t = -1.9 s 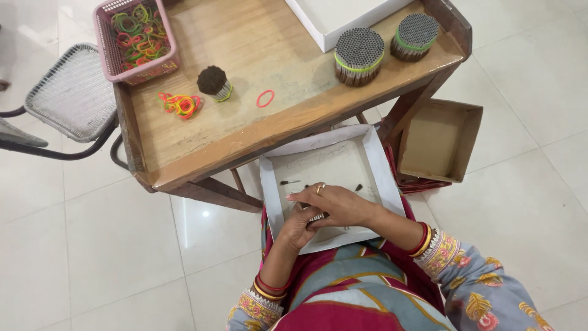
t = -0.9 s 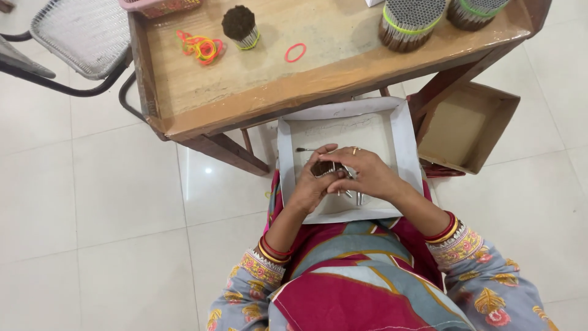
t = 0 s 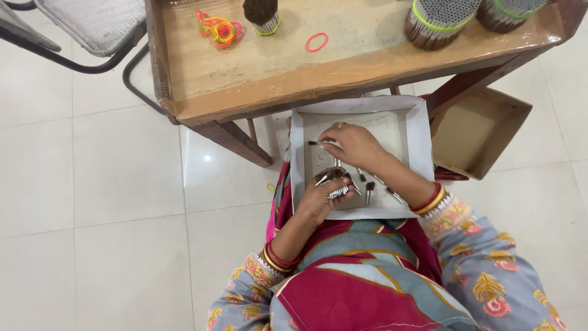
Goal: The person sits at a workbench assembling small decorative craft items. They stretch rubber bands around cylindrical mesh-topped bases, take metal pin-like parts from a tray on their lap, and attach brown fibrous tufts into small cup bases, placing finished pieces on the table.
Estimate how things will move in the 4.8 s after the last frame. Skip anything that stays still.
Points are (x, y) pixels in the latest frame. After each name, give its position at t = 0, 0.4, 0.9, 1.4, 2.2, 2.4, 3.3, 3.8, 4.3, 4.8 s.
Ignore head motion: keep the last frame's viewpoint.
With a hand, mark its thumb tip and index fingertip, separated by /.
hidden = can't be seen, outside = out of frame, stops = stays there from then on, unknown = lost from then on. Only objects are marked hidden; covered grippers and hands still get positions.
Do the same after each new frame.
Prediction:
bundle of brown brush heads with metal ferrules: (334, 184) (318, 174) (327, 182) (315, 175) (332, 174) (333, 170) (323, 167) (331, 168) stops
left hand: (345, 180)/(346, 173) (326, 167)/(319, 162) (337, 177)/(334, 166) (325, 168)/(319, 157) (341, 164)/(341, 156) (339, 157)/(339, 155) (331, 157)/(327, 149) (336, 179)/(338, 169) (343, 160)/(341, 154) (354, 175)/(349, 151)
right hand: (321, 151)/(319, 142) (330, 158)/(331, 161) (340, 165)/(342, 162) (335, 168)/(342, 162) (357, 159)/(355, 151) (353, 165)/(348, 150) (355, 162)/(360, 157) (355, 172)/(360, 168) (343, 197)/(339, 138) (354, 173)/(344, 162)

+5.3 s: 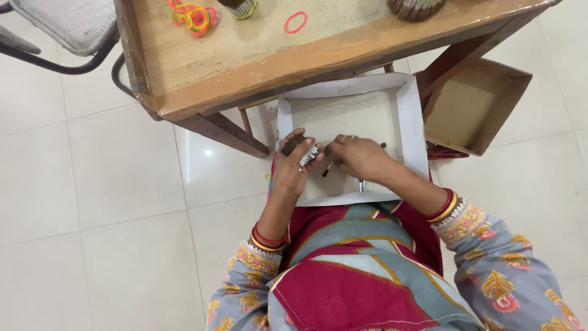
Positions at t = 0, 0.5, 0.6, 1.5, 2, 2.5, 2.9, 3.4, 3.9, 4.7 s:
bundle of brown brush heads with metal ferrules: (302, 151) (316, 158) (321, 159) (340, 162) (344, 161) (330, 164) (333, 161) (328, 160) (328, 162) (339, 166)
left hand: (310, 142)/(303, 132) (325, 149)/(318, 143) (327, 151)/(322, 141) (353, 159)/(351, 148) (359, 163)/(353, 152) (344, 164)/(340, 154) (347, 160)/(341, 151) (335, 155)/(332, 145) (334, 154)/(329, 146) (347, 161)/(349, 147)
right hand: (338, 164)/(335, 154) (340, 148)/(336, 140) (343, 148)/(335, 136) (372, 162)/(384, 154) (361, 147)/(365, 149) (372, 157)/(376, 153) (365, 162)/(370, 156) (359, 184)/(366, 178) (363, 186)/(369, 180) (335, 195)/(322, 138)

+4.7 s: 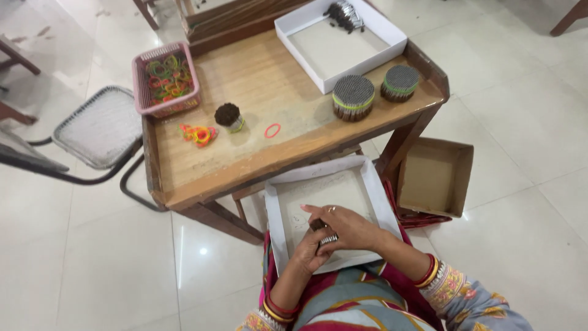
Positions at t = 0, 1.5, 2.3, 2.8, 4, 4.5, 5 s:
bundle of brown brush heads with metal ferrules: (322, 231) (319, 228) (316, 222) (314, 223) (317, 193) (326, 139) (314, 120)
red rubber band: (273, 131) (273, 131) (273, 131) (273, 131) (273, 131) (285, 128) (298, 125)
left hand: (330, 227)/(331, 215) (324, 221)/(328, 208) (326, 222)/(325, 206) (325, 225)/(327, 207) (303, 181)/(322, 178) (280, 134)/(276, 131) (291, 118)/(293, 110)
right hand: (321, 256)/(303, 207) (318, 250)/(300, 199) (318, 242)/(295, 196) (316, 245)/(289, 198) (305, 187)/(309, 181) (324, 115)/(323, 125) (314, 96)/(313, 105)

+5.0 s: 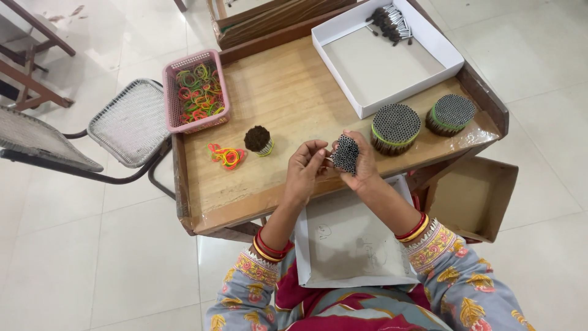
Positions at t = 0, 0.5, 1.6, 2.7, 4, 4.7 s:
bundle of brown brush heads with metal ferrules: (345, 154) (347, 150) hidden (309, 143) stops
red rubber band: (328, 161) (353, 155) hidden (312, 153) stops
clump of orange and yellow rubber bands: (227, 156) (227, 156) (227, 156) (227, 156) (247, 156) hidden
left hand: (322, 153)/(324, 144) (361, 180)/(353, 149) (343, 165)/(336, 128) (299, 141)/(290, 121) (243, 151)/(243, 145) (239, 146)/(234, 138)
right hand: (348, 130)/(346, 139) (351, 130)/(344, 139) (325, 138)/(312, 133) (319, 140)/(319, 123) (249, 158)/(241, 141) (239, 150)/(238, 138)

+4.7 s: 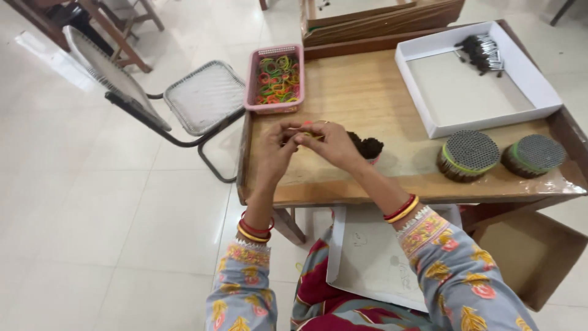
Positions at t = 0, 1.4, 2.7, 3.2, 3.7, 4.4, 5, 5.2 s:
bundle of brown brush heads with metal ferrules: (371, 150) (371, 150) (371, 150) (368, 138) (376, 139) (364, 133) (358, 129) (347, 130)
red rubber band: (373, 161) (373, 161) (373, 161) hidden hidden hidden (408, 111) (376, 117)
yellow rubber band: (308, 135) (360, 146) (353, 152) (353, 153) (357, 148) (364, 138) (355, 146) (347, 145)
yellow-green rubber band: (348, 140) (348, 140) hidden hidden hidden hidden (373, 130) (363, 128)
left hand: (299, 134)/(297, 125) (324, 147)/(325, 147) (340, 127)/(341, 127) (334, 133)/(340, 128) (371, 154)/(376, 134) (362, 128)/(359, 116) (338, 117)/(352, 115) (334, 118)/(340, 115)
right hand: (300, 137)/(301, 125) (402, 127)/(400, 135) (371, 124)/(370, 127) (372, 129)/(373, 126) (387, 132)/(383, 128) (380, 123)/(374, 124) (412, 111)/(411, 107) (393, 116)/(393, 111)

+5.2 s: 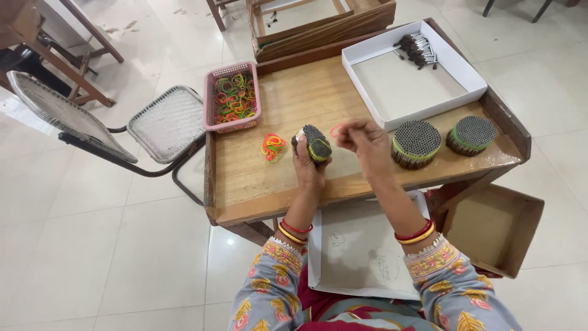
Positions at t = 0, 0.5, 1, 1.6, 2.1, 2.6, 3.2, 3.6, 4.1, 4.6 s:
bundle of brown brush heads with metal ferrules: (313, 145) (312, 146) (335, 151) (334, 146) (331, 148) (331, 148) (331, 148) (333, 144) (334, 134) (334, 138)
red rubber band: (338, 130) (346, 129) (353, 129) (345, 127) (338, 125) (334, 102) stops
yellow-green rubber band: (321, 143) (330, 148) (355, 123) (349, 122) (338, 119) (331, 147) (331, 163) (331, 161) hidden hidden
left hand: (301, 135)/(307, 131) (302, 137)/(306, 133) (331, 145)/(320, 126) (338, 150)/(335, 128) (327, 116)/(329, 119) (308, 144)/(310, 146) (316, 136)/(316, 139) (313, 144)/(316, 139) (339, 156)/(343, 134) (337, 154)/(337, 136)
right hand: (353, 127)/(353, 122) (333, 140)/(331, 141) (362, 127)/(354, 126) (352, 127)/(352, 126) (349, 115)/(346, 117) (355, 129)/(353, 133) (340, 130)/(341, 134) (346, 136)/(344, 134) (362, 132)/(356, 125) (359, 134)/(356, 127)

